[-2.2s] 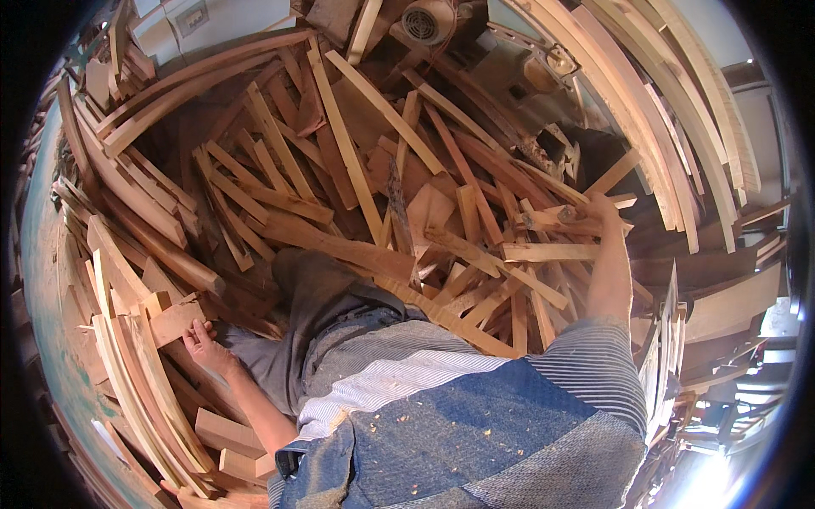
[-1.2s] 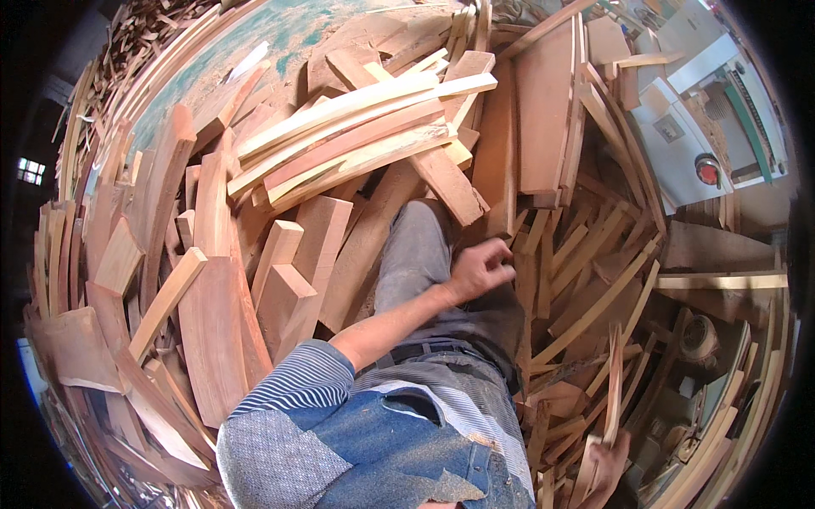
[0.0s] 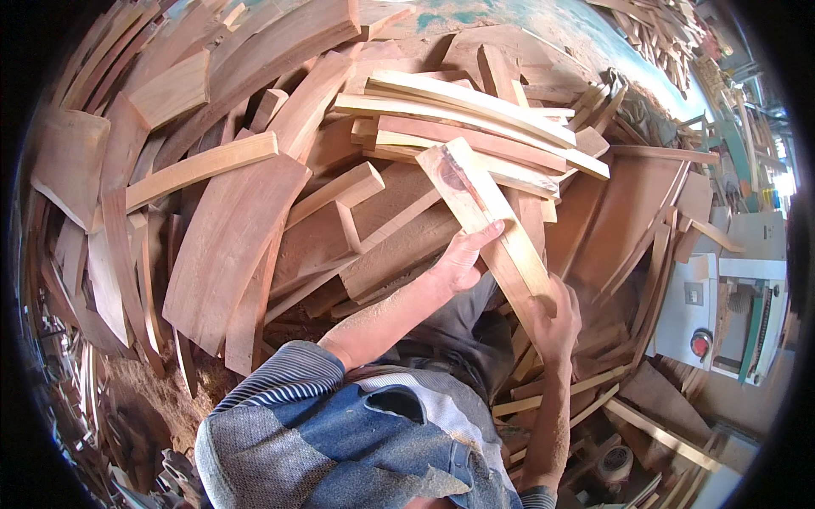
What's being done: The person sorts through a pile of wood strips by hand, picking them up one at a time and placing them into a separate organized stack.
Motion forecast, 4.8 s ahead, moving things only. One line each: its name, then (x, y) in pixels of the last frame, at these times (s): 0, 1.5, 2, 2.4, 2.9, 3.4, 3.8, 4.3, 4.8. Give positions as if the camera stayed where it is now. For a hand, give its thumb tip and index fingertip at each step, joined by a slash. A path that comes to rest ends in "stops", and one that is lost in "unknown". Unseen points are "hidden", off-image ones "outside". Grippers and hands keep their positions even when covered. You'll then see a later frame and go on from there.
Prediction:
bunch of short knotty wood strips: (490, 229) (484, 156) hidden hidden hidden hidden hidden hidden hidden
short pale wood strip with a knot: hidden hidden outside outside (529, 495) (537, 251) (479, 216) (473, 160) (488, 164)
short tan wood strip: hidden hidden outside outside (527, 498) (530, 327) (468, 262) (434, 268) (458, 209)
left hand: (498, 221)/(503, 213) (490, 210)/(486, 177) (461, 107)/(483, 75) (474, 117)/(495, 81) (532, 318)/(546, 291) (541, 284)/(547, 282) (463, 235)/(474, 239) (407, 236)/(420, 244) (429, 182)/(452, 192)
right hand: (530, 301)/(553, 276) (538, 256)/(558, 245) outside outside (503, 499)/(526, 496) (538, 310)/(562, 290) (518, 284)/(536, 259) (512, 188)/(519, 162) (495, 261)/(515, 235)

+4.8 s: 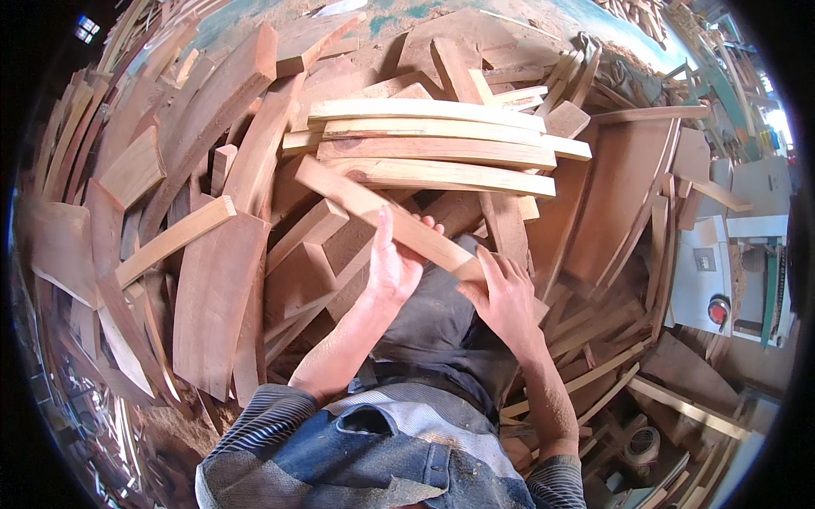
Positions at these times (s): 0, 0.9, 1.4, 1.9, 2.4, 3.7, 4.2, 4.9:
short tan wood strip: (415, 235) (473, 98) hidden hidden hidden (436, 100) stops
pair of short pale and reddish wood strips: outside outside outside outside hidden (577, 350) (497, 230) (455, 288)
left hand: (382, 212)/(411, 215) (458, 113)/(453, 87) (421, 87)/(419, 70) (482, 139)/(480, 99) (504, 189)/(514, 160) (569, 293)/(591, 314) (506, 272)/(518, 267) (453, 296)/(471, 277)
right hand: (468, 278)/(486, 248) (558, 395)/(569, 387) outside outside outside (545, 395)/(570, 367) (495, 316)/(531, 278) (491, 309)/(490, 272)

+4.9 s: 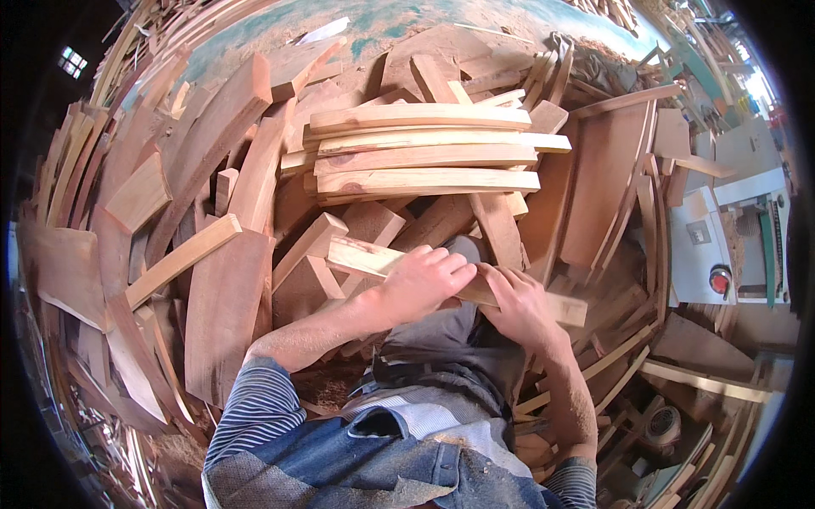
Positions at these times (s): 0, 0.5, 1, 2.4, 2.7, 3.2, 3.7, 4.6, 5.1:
pair of short pale and reddish wood strips: (452, 280) (430, 134) (432, 137) (440, 148) stops
long curved reddish wood strip: hidden hidden hidden outside outside outside (681, 429) outside outside
left hand: (452, 290)/(466, 270) (432, 154)/(429, 121) (423, 158)/(420, 124) (477, 185)/(487, 155) (511, 217)/(524, 192) (523, 241)/(534, 218) (529, 309)/(538, 287) (485, 307)/(494, 295) (483, 308)/(492, 299)
right hand: (490, 298)/(484, 263) (535, 316)/(545, 294) (541, 355)/(552, 343) outside outside outside (631, 489)/(637, 486) outside outside

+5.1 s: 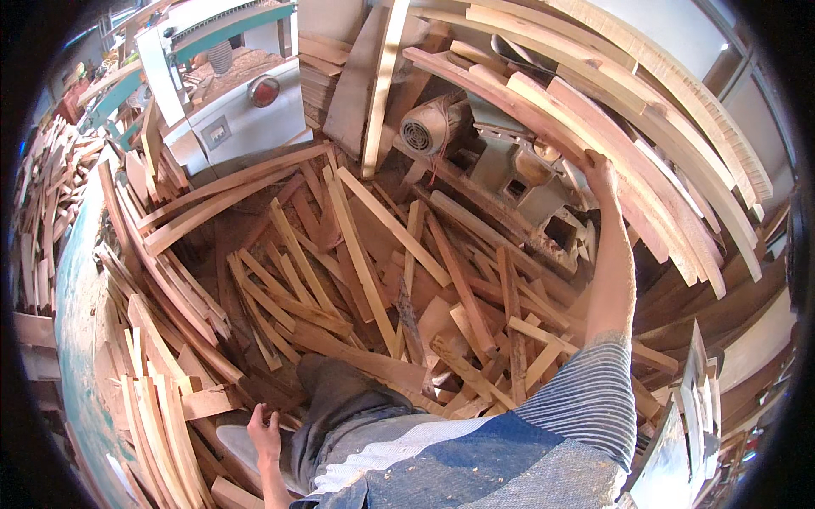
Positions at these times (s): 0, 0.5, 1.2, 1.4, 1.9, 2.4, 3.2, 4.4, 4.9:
long curved reddish wood strip: (567, 143) (561, 136) (543, 141) stops
curved tan wood strip: (573, 318) (573, 318) (573, 318) (573, 318) (598, 271) (201, 264) (214, 390) (189, 448) (169, 420)
long brown wood strip: hidden hidden hidden (571, 323) (571, 323) (571, 323) (573, 312) (556, 308) (633, 199)
left hand: (274, 414)/(265, 405) (277, 419)/(268, 409) (278, 417)/(269, 408) (276, 417)/(267, 407) (280, 413)/(272, 404) (300, 333)/(262, 308) (213, 382)/(202, 378) (182, 427)/(175, 422) (164, 409)/(153, 405)
right hand: (582, 158)/(587, 151) (590, 159)/(593, 154) (606, 190)/(615, 184) (618, 243)/(627, 250) (586, 266)/(601, 262) (256, 299)/(253, 245) (565, 316)/(568, 312) (568, 304)/(569, 297) (643, 198)/(638, 190)

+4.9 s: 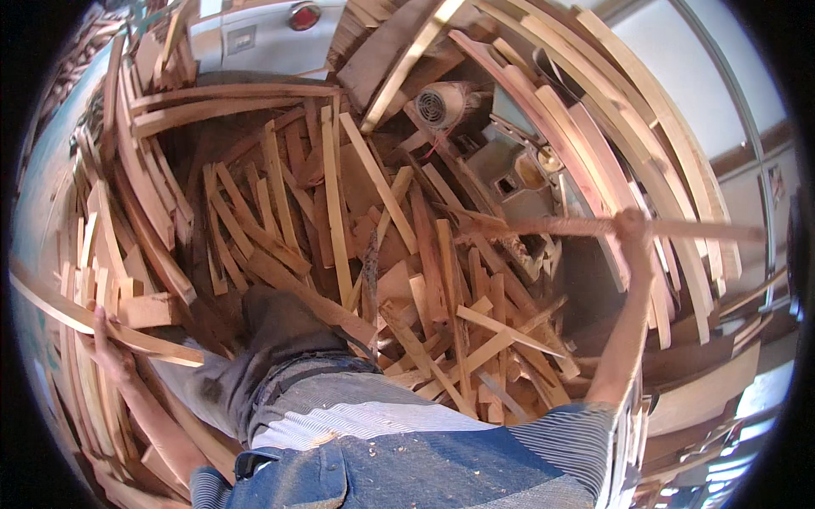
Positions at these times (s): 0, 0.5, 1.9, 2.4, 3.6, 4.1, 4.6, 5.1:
curved tan wood strip: (99, 326) (100, 300) (85, 337) (80, 322) (94, 343) (107, 346) (114, 372) (117, 399)
long brown wood strip: (614, 228) (631, 160) (572, 135) (581, 147) stops
long reddish wood strip with dark marks: (429, 252) (429, 252) (429, 252) (429, 252) (435, 270) (449, 291) (407, 297) (420, 296)
thin pale wood stick: hidden (396, 186) (396, 186) (396, 186) (396, 186) (396, 214) (397, 246) (409, 248)
left hand: (98, 309)/(88, 303) (132, 306)/(112, 291) (109, 332)/(94, 326) (101, 314)/(87, 305) (101, 328)/(84, 313) (118, 337)/(101, 324) (127, 362)/(110, 353) (118, 386)/(99, 381)
right hand: (622, 231)/(620, 222) (627, 162)/(630, 145) (567, 149)/(570, 136) (566, 147)/(567, 139) (423, 269)/(438, 272) (452, 313)/(453, 311) (408, 332)/(415, 324) (411, 285)/(417, 288)

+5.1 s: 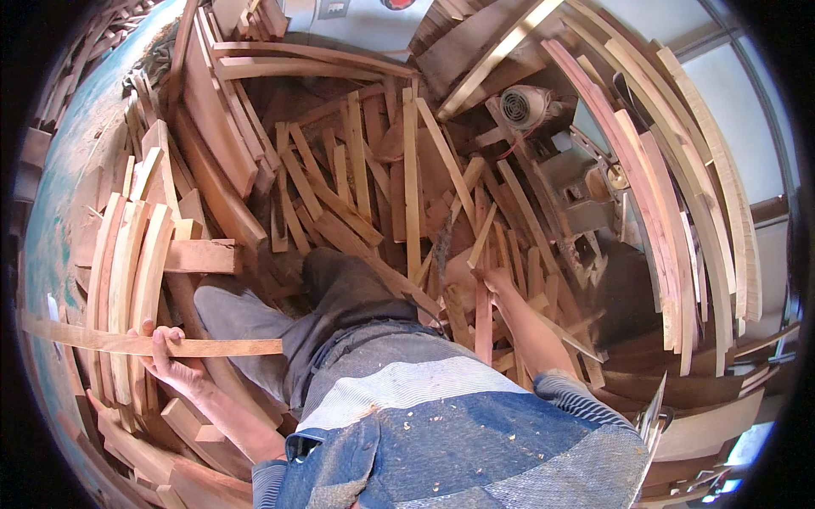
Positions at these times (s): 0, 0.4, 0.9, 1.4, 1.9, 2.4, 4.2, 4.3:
curved tan wood strip: (150, 346) (147, 342) (151, 317) (144, 285) (151, 254) (151, 244) (138, 397) (138, 395)
long reddish wood strip with dark marks: (484, 282) (480, 307) (483, 266) (590, 176) (645, 171) (643, 171) (630, 150) (630, 150)
thin pale wood stick: (483, 235) (473, 275) (457, 187) (530, 119) (481, 172) (481, 172) hidden hidden
long pale yellow wood strip: (448, 159) (448, 159) (448, 159) (448, 159) (448, 159) (448, 159) (417, 149) (419, 149)
left hand: (158, 333)/(134, 325) (152, 325)/(132, 317) (154, 305)/(133, 293) (164, 277)/(145, 260) (171, 247)/(150, 234) (179, 238)/(155, 227) (118, 380)/(107, 376) (119, 374)/(106, 370)
right hand: (475, 272)/(479, 275) (474, 337)/(481, 325) (479, 262)/(475, 252) (590, 209)/(604, 188) (640, 186)/(651, 169) (657, 193)/(661, 187) (433, 206)/(454, 204) (439, 209)/(457, 205)

